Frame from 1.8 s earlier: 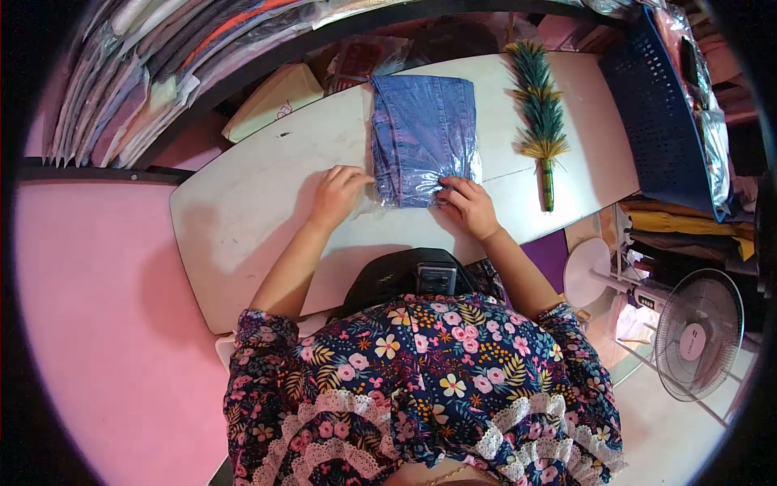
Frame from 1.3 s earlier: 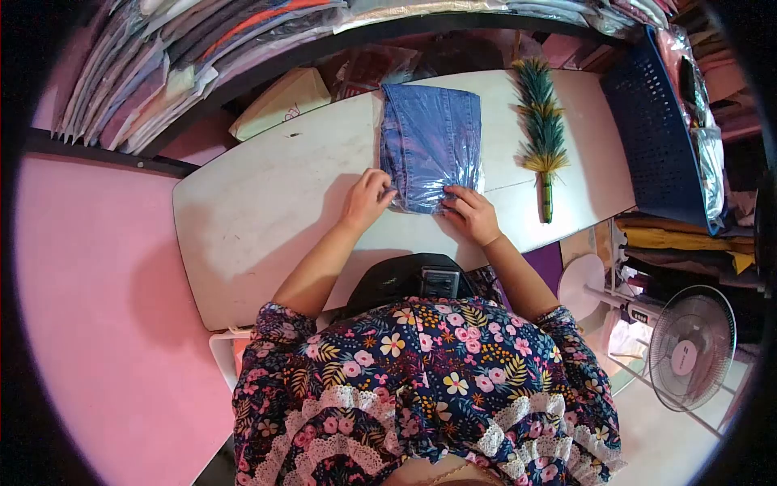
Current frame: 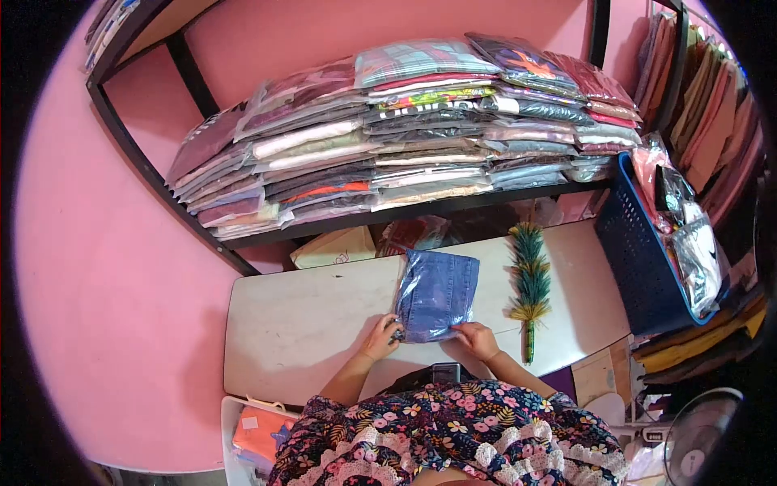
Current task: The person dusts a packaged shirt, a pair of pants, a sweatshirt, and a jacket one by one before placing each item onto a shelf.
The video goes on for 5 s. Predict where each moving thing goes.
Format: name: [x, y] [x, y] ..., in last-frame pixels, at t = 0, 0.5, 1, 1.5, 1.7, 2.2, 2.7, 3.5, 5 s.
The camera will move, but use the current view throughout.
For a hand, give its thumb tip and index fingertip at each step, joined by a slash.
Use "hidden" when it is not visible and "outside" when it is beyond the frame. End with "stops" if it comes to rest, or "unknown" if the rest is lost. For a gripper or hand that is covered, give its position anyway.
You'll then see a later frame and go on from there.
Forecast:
blue denim garment in clear bag: [436, 295] [433, 285] [450, 75] [439, 54] [433, 49] [443, 48] [418, 46] hidden hidden
left hand: [398, 340]/[400, 330] [397, 294]/[392, 283] [392, 68]/[379, 54] [406, 34]/[399, 13] [409, 68]/[416, 48] [408, 68]/[411, 45] [353, 384]/[338, 372] [276, 472]/[270, 463] outside
right hand: [458, 337]/[453, 326] [466, 284]/[468, 273] [502, 29]/[500, 15] [439, 10]/outside [430, 12]/[432, 1] [419, 29]/[416, 19] [465, 243]/[450, 226] [371, 382]/[360, 368] [347, 396]/[331, 365]

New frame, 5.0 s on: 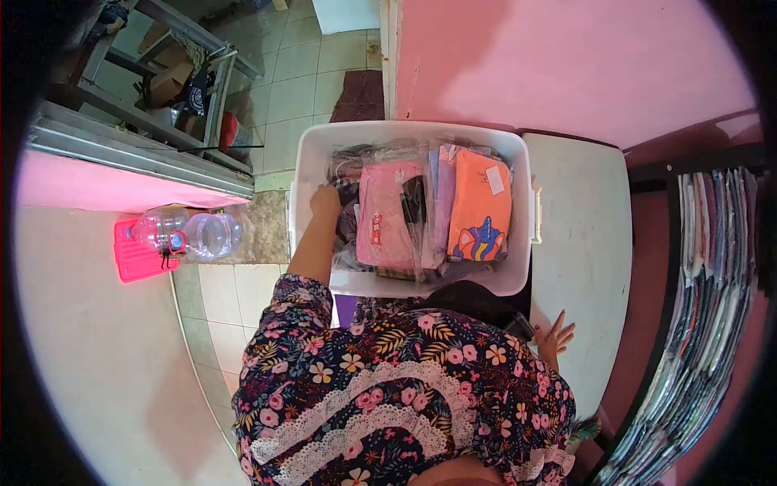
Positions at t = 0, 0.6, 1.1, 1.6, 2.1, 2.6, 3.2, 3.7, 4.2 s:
black garment in clear bag: [346, 207] [339, 201] [470, 177] [479, 204] [479, 204] [479, 204] hidden hidden hidden
checkered garment in clear bag: hidden hidden [360, 244] [349, 209] [359, 219] [391, 237] [531, 246] [543, 293] [543, 293]
left hand: [342, 203]/[332, 191] [342, 206]/[330, 190] [440, 154]/[438, 114] [349, 217]/[331, 211] [365, 221]/[349, 207] [344, 230]/[333, 202] [480, 228]/[459, 201] [490, 229]/[485, 209] [536, 248]/[527, 241]

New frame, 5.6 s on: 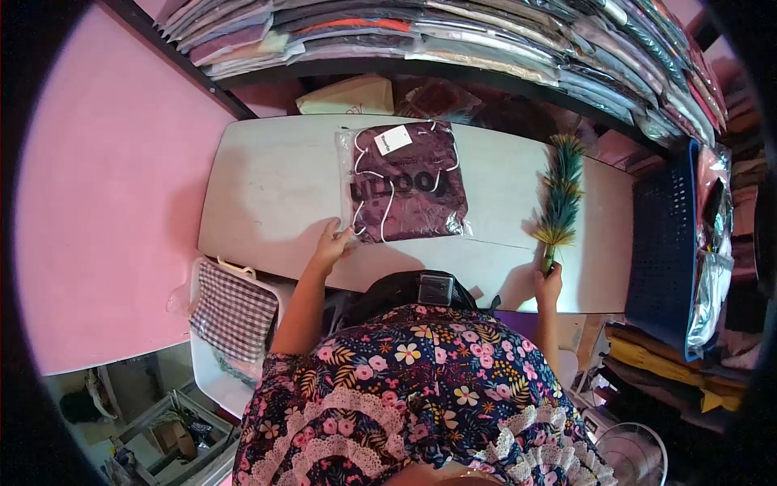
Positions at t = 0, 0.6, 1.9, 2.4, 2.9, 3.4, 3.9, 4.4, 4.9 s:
green and yellow feather duster: [560, 200] [415, 193] [407, 191] [381, 219] [409, 184] [399, 171] [374, 204] [399, 217] [442, 204]
left hand: [351, 225]/[341, 219] [335, 238]/[335, 234] [336, 225]/[313, 202] [335, 232]/[319, 208] [342, 236]/[335, 213] [343, 234]/[343, 216] stops
right hand: [539, 272]/[551, 260] [464, 259]/[463, 240] [453, 250]/[452, 234] [447, 254]/[443, 238] [455, 236]/[457, 220] [439, 220]/[439, 203] [436, 235]/[432, 219] [460, 257]/[455, 240] [482, 270]/[484, 254]

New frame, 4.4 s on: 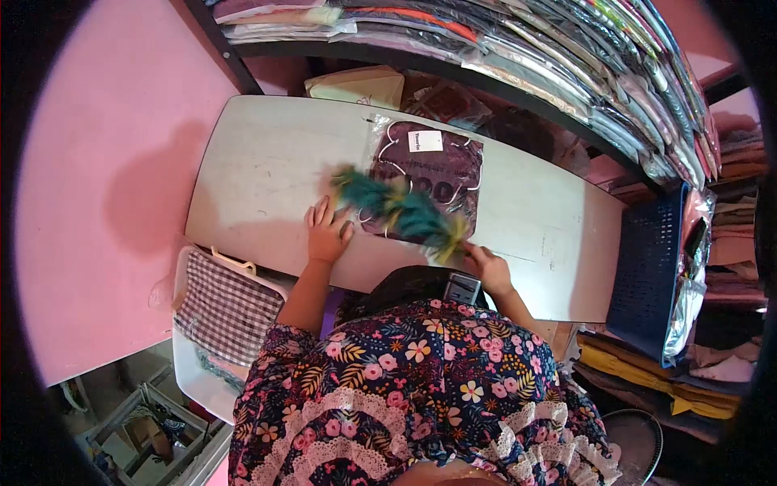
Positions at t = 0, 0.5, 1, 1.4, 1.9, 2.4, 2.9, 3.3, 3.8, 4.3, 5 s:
green and yellow feather duster: [402, 211] [449, 204] [481, 207] [466, 192] [422, 191] [380, 195] [422, 207] [438, 182] [573, 219] [568, 214] [532, 194]
maroon drawstring sweatshirt in clear bag: [424, 182] [424, 182] [424, 182] [424, 182] [424, 182] [424, 182] [424, 182] [424, 182] [422, 189] [448, 192] [435, 201]
left hand: [346, 228]/[349, 210] [346, 224]/[349, 206] [346, 223]/[349, 205] [343, 222]/[332, 196] [354, 228]/[345, 199] [357, 228]/[356, 212] [350, 226]/[353, 213] [338, 227]/[343, 213] [428, 158]/[440, 134] [460, 162]/[469, 151] [359, 210]/[356, 179]
right hand: [465, 262]/[463, 244] [484, 276]/[488, 261] [488, 283]/[493, 270] [480, 269]/[484, 256] [465, 258]/[466, 242] [451, 231]/[447, 215] [477, 268]/[478, 253] [475, 249]/[479, 235] [548, 276]/[558, 269] [542, 275]/[553, 268] [520, 265]/[528, 257]

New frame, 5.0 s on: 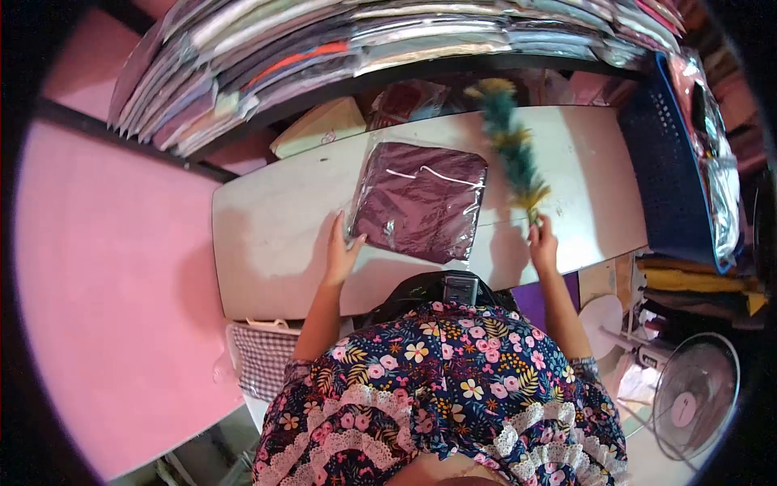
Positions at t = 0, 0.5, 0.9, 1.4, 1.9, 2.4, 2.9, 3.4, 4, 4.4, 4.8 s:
green and yellow feather duster: [512, 152] [437, 157] [413, 239] [458, 153] [500, 159] [515, 161] [422, 242] [430, 176] [439, 170] [506, 179] [435, 194]
left hand: [360, 238]/[345, 212] [364, 242]/[368, 230] [363, 243]/[350, 224] [387, 246]/[383, 224] [385, 247]/[383, 226] [381, 245]/[382, 227] [368, 237]/[352, 215] [383, 246]/[384, 230] [382, 247]/[385, 233] stops
right hand: [531, 226]/[536, 214] [490, 226]/[493, 210] [486, 252]/[477, 238] [496, 210]/[499, 199] [527, 224]/[530, 212] [530, 234]/[534, 222] [502, 263]/[493, 249] [486, 227]/[486, 211] [490, 238]/[489, 222] [526, 253]/[531, 238] [486, 256]/[485, 239]

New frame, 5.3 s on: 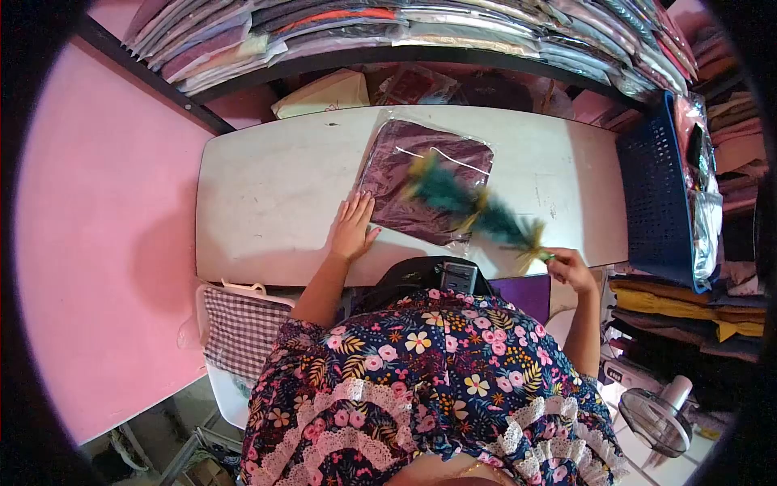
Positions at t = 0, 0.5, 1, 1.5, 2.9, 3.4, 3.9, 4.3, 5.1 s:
green and yellow feather duster: [474, 210] [432, 154] [479, 155] [584, 191] stops
maroon drawstring sweatshirt in clear bag: [426, 181] [426, 181] [426, 181] [458, 178] [435, 203] [433, 208] outside hidden outside
left hand: [376, 227]/[373, 197] [376, 225]/[373, 199] [380, 226]/[375, 202] [392, 228]/[409, 208] [381, 156]/[366, 140] [389, 172]/[388, 159] [189, 41]/outside unknown
right hand: [546, 263]/[539, 252] [483, 206]/[483, 191] [514, 225]/[515, 208] [432, 264]/[426, 238] [480, 170]/[501, 137] [488, 181]/[480, 163] [530, 17]/outside unknown

